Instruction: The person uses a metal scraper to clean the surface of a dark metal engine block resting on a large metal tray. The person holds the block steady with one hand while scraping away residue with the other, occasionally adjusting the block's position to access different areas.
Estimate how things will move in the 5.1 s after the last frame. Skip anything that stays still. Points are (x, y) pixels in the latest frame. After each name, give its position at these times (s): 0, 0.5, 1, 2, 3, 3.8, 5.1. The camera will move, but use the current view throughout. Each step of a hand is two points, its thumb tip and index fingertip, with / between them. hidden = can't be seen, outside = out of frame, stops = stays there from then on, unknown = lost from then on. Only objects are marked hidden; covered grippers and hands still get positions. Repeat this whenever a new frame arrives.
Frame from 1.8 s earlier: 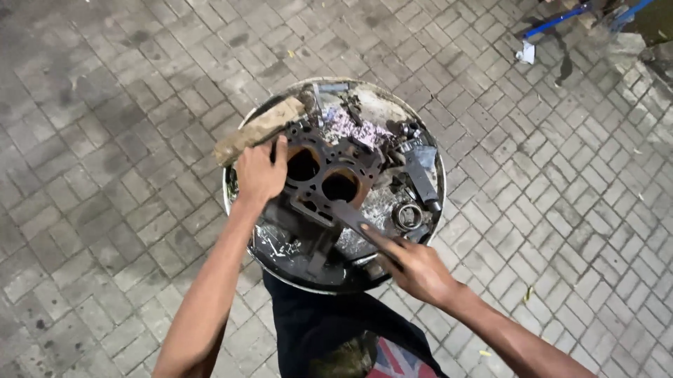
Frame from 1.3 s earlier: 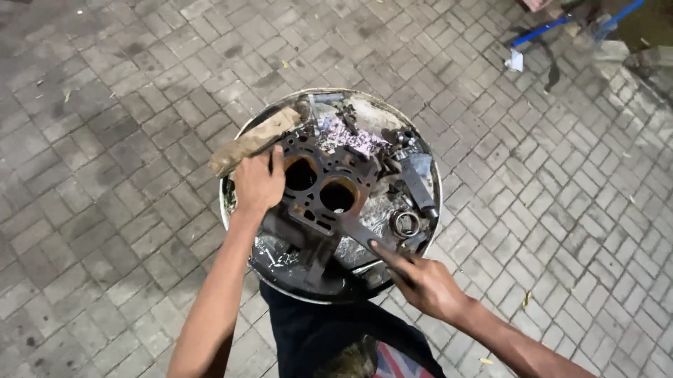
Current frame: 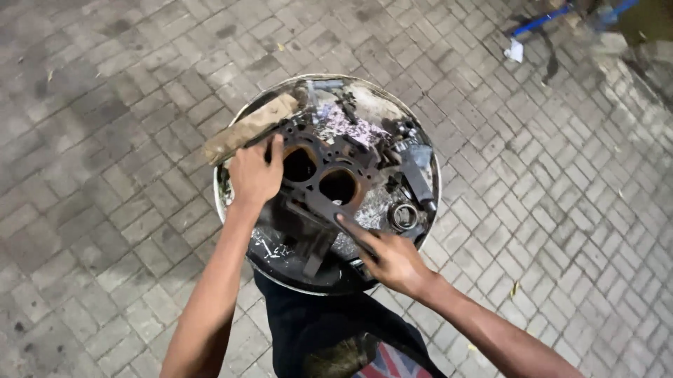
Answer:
dark wire brush scraper: (343, 224) (356, 224) (383, 245) (351, 227) (374, 246) (400, 270) (421, 266)
left hand: (280, 135)/(277, 165) (282, 135)/(280, 161) (286, 143)/(279, 155) (282, 139)/(274, 169) (286, 137)/(277, 157) (281, 135)/(270, 172) (346, 207)/(344, 206)
right hand: (359, 248)/(342, 216) (371, 253)/(355, 217) (396, 272)/(378, 239) (370, 258)/(349, 225) (385, 269)/(374, 237) (398, 295)/(405, 262) (416, 286)/(433, 259)

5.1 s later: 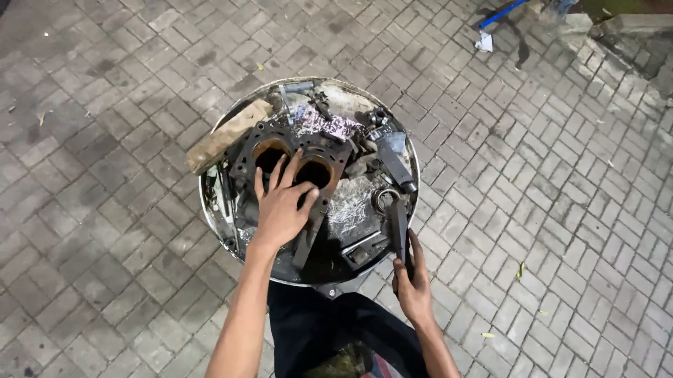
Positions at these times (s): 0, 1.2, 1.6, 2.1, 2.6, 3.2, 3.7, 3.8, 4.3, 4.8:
dark wire brush scraper: (402, 239) (318, 188) (326, 192) (321, 193) (356, 158) (394, 293) (332, 196) (346, 206) (357, 217) (322, 188)
left hand: (318, 190)/(319, 192) (274, 178)/(257, 158) (269, 182)/(229, 174) (274, 184)/(234, 173) (274, 187)/(226, 187) (284, 181)/(238, 187) (283, 184)/(241, 186) (280, 186)/(242, 186) stops
right hand: (398, 259)/(412, 232) (336, 219)/(312, 191) (341, 220)/(317, 191) (339, 225)/(316, 195) (362, 192)/(356, 163) (409, 310)/(401, 284) (341, 215)/(327, 186) (359, 228)/(343, 196) (370, 243)/(352, 209) (332, 212)/(319, 178)

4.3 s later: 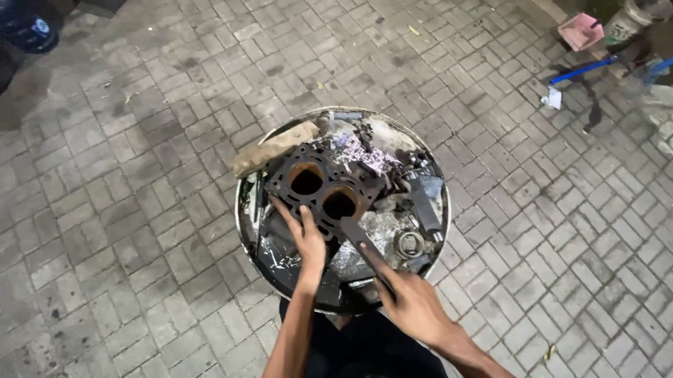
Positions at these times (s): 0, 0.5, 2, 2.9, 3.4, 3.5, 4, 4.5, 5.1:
dark wire brush scraper: (369, 253) (342, 217) (360, 239) (349, 213) (347, 218) (369, 238) (361, 237) (338, 204) (345, 225)
right hand: (376, 283)/(366, 245) (347, 242)/(341, 208) (367, 267)/(357, 234) (360, 243)/(344, 214) (358, 243)/(344, 209) (381, 265)/(365, 236) (369, 264)/(355, 229) (343, 233)/(335, 218) (343, 254)/(342, 229)

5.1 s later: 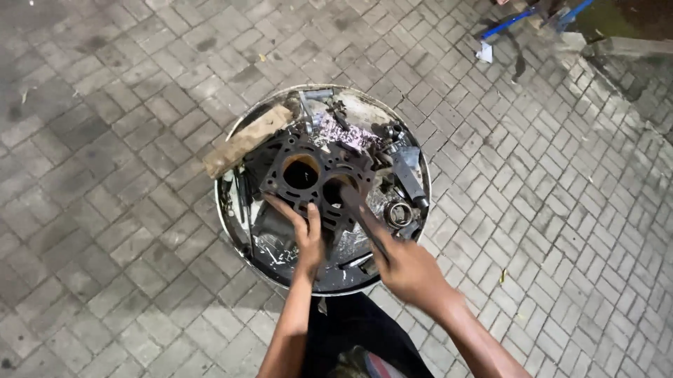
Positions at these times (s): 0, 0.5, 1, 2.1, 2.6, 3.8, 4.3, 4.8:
dark wire brush scraper: (366, 222) (366, 233) (352, 205) (369, 234) (356, 213) (359, 200) (356, 198) (376, 212)
left hand: (311, 206)/(268, 196) (312, 211)/(272, 202) (313, 213)/(271, 203) (305, 211)/(304, 196) (315, 210)/(275, 199) (313, 210)/(273, 201) (313, 208)/(273, 197) (311, 205)/(271, 195)
right hand: (372, 251)/(361, 225) (370, 265)/(367, 223) (360, 232)/(346, 200) (374, 269)/(362, 238) (358, 238)/(354, 214) (369, 215)/(353, 191) (368, 218)/(348, 193) (387, 235)/(369, 208)

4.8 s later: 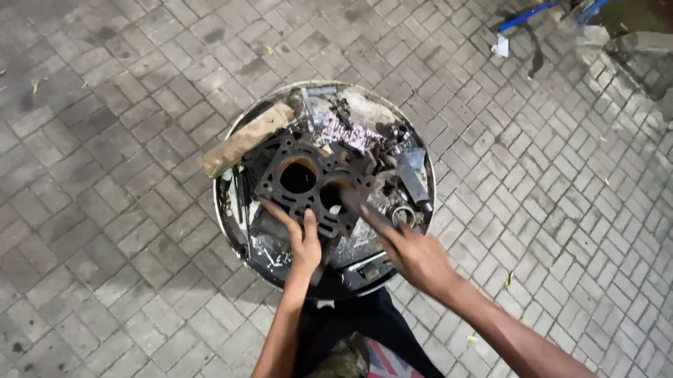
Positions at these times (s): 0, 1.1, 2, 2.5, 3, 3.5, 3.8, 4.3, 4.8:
dark wire brush scraper: (372, 218) (342, 198) (352, 215) (383, 243) (369, 234) (343, 207) (374, 238) (357, 215) (350, 204)
right hand: (382, 243)/(365, 214) (351, 222)/(333, 197) (363, 237)/(348, 214) (386, 264)/(376, 230) (367, 263)/(367, 249) (349, 231)/(333, 202) (382, 264)/(368, 235) (366, 239)/(349, 208) (355, 226)/(339, 199)

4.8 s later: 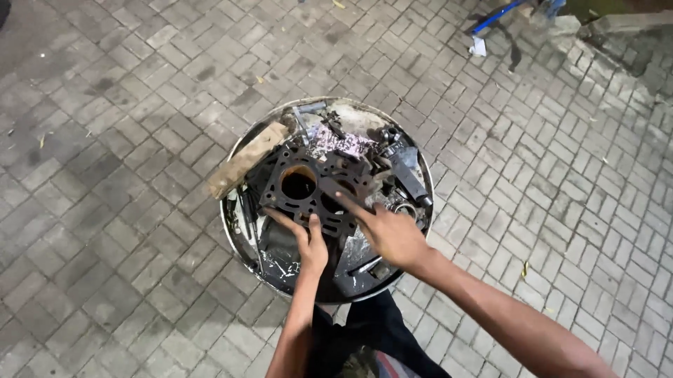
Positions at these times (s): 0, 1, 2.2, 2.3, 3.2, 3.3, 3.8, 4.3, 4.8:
dark wire brush scraper: (349, 201) (374, 215) (355, 224) (355, 227) (440, 251) (442, 266) (398, 245) (393, 234) (356, 201)
left hand: (312, 216)/(271, 211) (312, 218)/(270, 211) (312, 219)/(266, 210) (313, 215)/(272, 206) (312, 232)/(274, 221) (341, 243)/(323, 210) (372, 297)/(376, 277) (289, 258)/(294, 278) (291, 202)/(248, 198)
right hand: (357, 220)/(338, 197) (382, 237)/(363, 214) (357, 254)/(346, 221) (358, 257)/(344, 215) (441, 263)/(450, 239) (442, 276)/(454, 251) (397, 259)/(403, 231) (393, 255)/(401, 228) (366, 215)/(347, 195)

